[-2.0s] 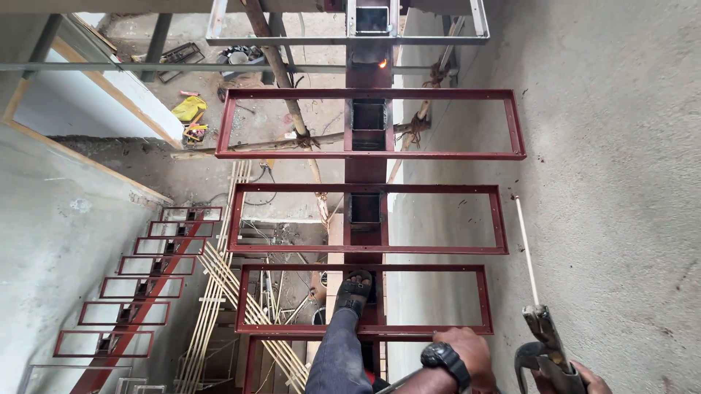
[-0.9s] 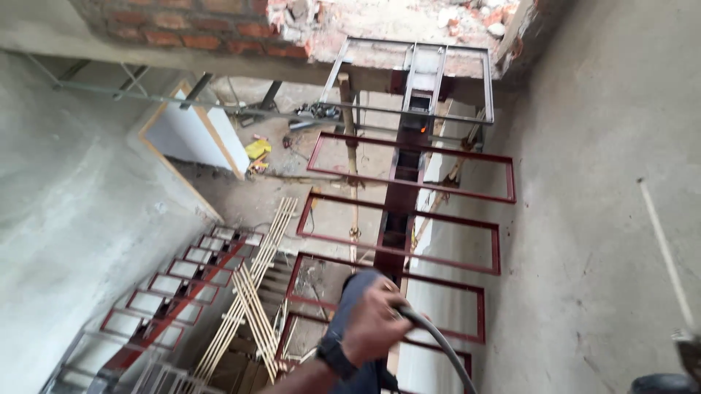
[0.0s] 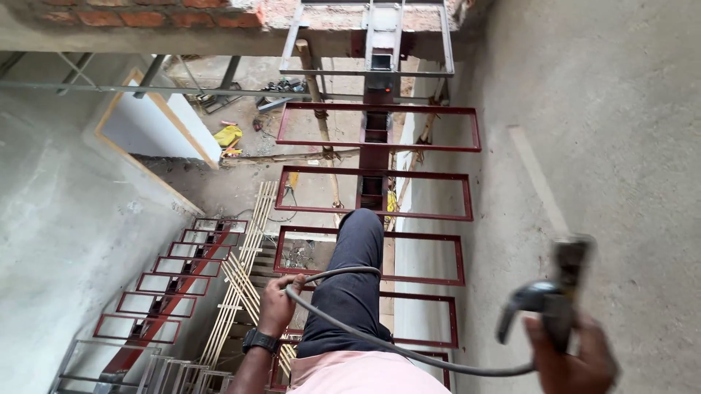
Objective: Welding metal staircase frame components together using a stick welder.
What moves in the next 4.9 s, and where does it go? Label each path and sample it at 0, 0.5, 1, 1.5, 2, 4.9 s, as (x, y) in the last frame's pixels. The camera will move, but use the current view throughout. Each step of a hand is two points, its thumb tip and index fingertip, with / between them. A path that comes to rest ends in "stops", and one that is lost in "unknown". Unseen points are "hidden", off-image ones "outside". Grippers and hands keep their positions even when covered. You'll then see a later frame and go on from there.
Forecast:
black electrode holder with welding rod: (556, 301) (455, 336) (431, 364) (461, 367) outside outside
grey welding cable: (367, 337) (328, 368) (316, 383) (321, 380) (432, 364) (421, 92)
left hand: (303, 278)/(299, 284) (279, 298)/(284, 308) (276, 305)/(280, 317) (271, 294)/(276, 311) (378, 241)/(377, 264) unknown
right hand: (532, 323)/(559, 313) (442, 357)/(471, 336) (422, 386)/(445, 360) (442, 384)/(469, 369) outside outside

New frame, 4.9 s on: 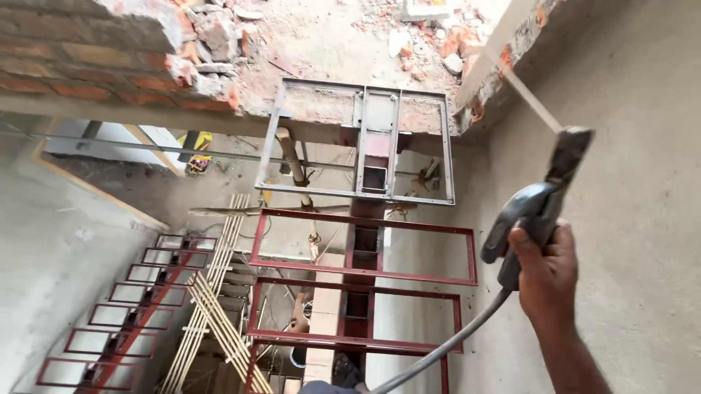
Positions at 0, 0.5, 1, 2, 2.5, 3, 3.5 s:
black electrode holder with welding rod: (541, 208) (584, 103) (544, 124) (534, 150) (520, 148) (579, 97) (516, 100)
grey welding cable: (444, 350) (467, 341) (464, 349) (480, 359) (484, 327) (486, 320) (453, 314)
right hand: (527, 230)/(536, 230) (562, 133)/(582, 121) (527, 148)/(548, 133) (520, 172)/(537, 162) (505, 170)/(519, 160) (558, 125)/(576, 107) (512, 122)/(512, 120)

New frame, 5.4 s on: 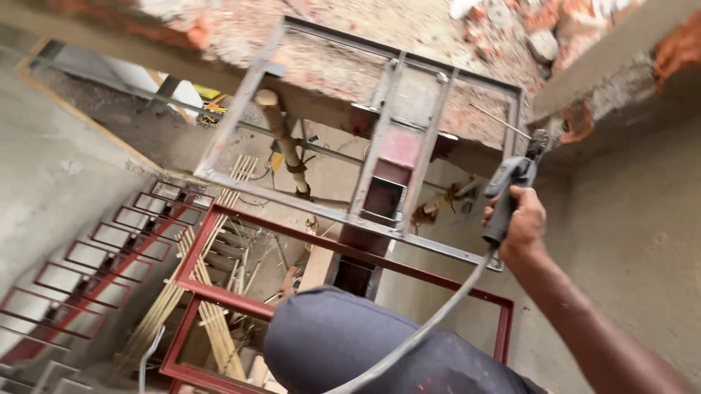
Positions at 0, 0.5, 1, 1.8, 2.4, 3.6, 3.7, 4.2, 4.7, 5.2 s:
black electrode holder with welding rod: (515, 184) (471, 162) (449, 153) (443, 157) (442, 164) (435, 169) (435, 170) (436, 169) stops
grey welding cable: (422, 332) (448, 261) (464, 276) (461, 316) (458, 304) (456, 296) stops
right hand: (517, 189)/(502, 194) (456, 168)/(459, 176) (434, 162)/(442, 158) (427, 163)/(434, 166) (424, 174)/(430, 175) (415, 184)/(430, 175) (416, 183)/(428, 178) (417, 181)/(429, 176) (422, 180)/(431, 175) (426, 177)/(430, 174)

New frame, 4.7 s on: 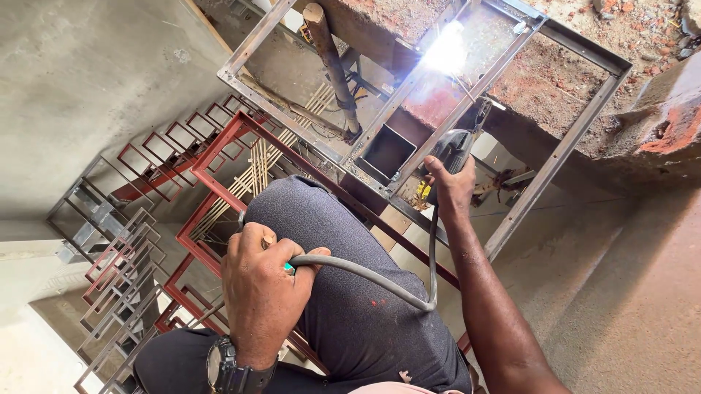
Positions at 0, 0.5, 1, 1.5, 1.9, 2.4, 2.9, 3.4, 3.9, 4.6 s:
black electrode holder with welding rod: (458, 148) (460, 145) (462, 144) (513, 118) (584, 86) (573, 100) (505, 98) (559, 85) (542, 94) (544, 93)
grey welding cable: (407, 297) (408, 297) (409, 299) (420, 313) (466, 312) (428, 295) (422, 288) (438, 282) (434, 271) (433, 270)
left hand: (331, 257)/(298, 264) (330, 259)/(300, 265) (331, 261)/(298, 264) (331, 258)/(299, 263) (324, 259)/(295, 265) (324, 267)/(292, 275) (325, 272)/(292, 273) (346, 282)/(315, 282) (333, 284)/(307, 280) (333, 284)/(307, 280)
right hand: (429, 157)/(449, 152) (434, 154)/(449, 151) (436, 156)/(450, 151) (478, 147)/(513, 117) (542, 161)/(625, 67) (542, 135)/(556, 127) (498, 126)/(510, 107) (550, 101)/(549, 106) (532, 109)/(540, 106) (535, 107)/(542, 98)

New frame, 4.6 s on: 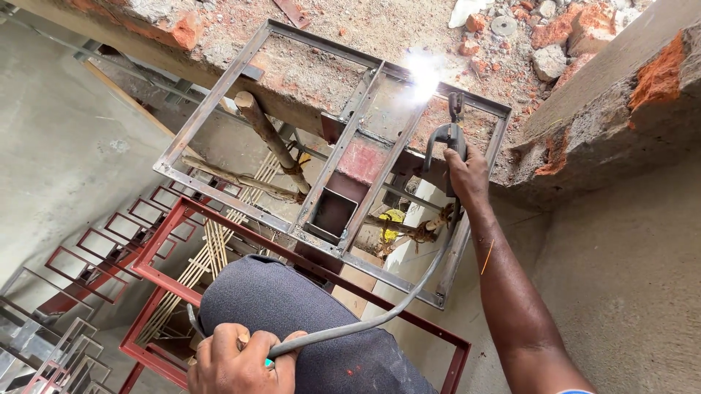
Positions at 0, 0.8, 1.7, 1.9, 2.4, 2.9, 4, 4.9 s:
black electrode holder with welding rod: (455, 138) (455, 141) (447, 142) (448, 140) (450, 141) (450, 140) (479, 125) (474, 123)
grey welding cable: (394, 312) (394, 315) (393, 315) (393, 314) (392, 313) (392, 314) (392, 301) (394, 295)
left hand: (299, 348)/(273, 349) (301, 348)/(274, 349) (304, 346)/(276, 352) (305, 345)/(277, 352) (303, 346)/(275, 354) (303, 348)/(276, 352) (303, 336)/(273, 343) (299, 333)/(261, 346)
right hand: (450, 151)/(455, 142) (449, 153)/(454, 144) (442, 155)/(450, 144) (443, 155)/(452, 145) (445, 153)/(454, 142) (446, 153)/(455, 142) (472, 138)/(468, 139) (470, 133)/(465, 137)

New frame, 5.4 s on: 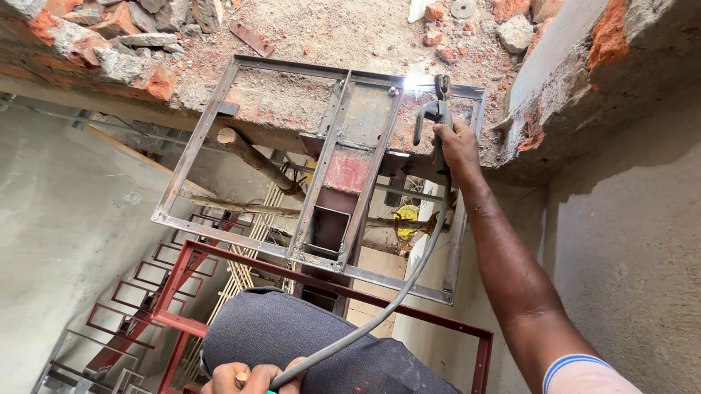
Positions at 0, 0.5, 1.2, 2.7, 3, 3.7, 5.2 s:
black electrode holder with welding rod: (441, 115) (442, 117) (440, 120) (458, 242) (454, 256) (442, 258) (431, 259)
grey welding cable: (390, 306) (391, 307) (392, 310) (428, 365) (427, 367) (415, 364) (411, 351)
right hand: (438, 126)/(438, 133) (437, 129)/(436, 135) (438, 130)/(435, 136) (465, 233)/(457, 231) (458, 251)/(455, 255) (443, 252)/(438, 255) (434, 264)/(427, 253)

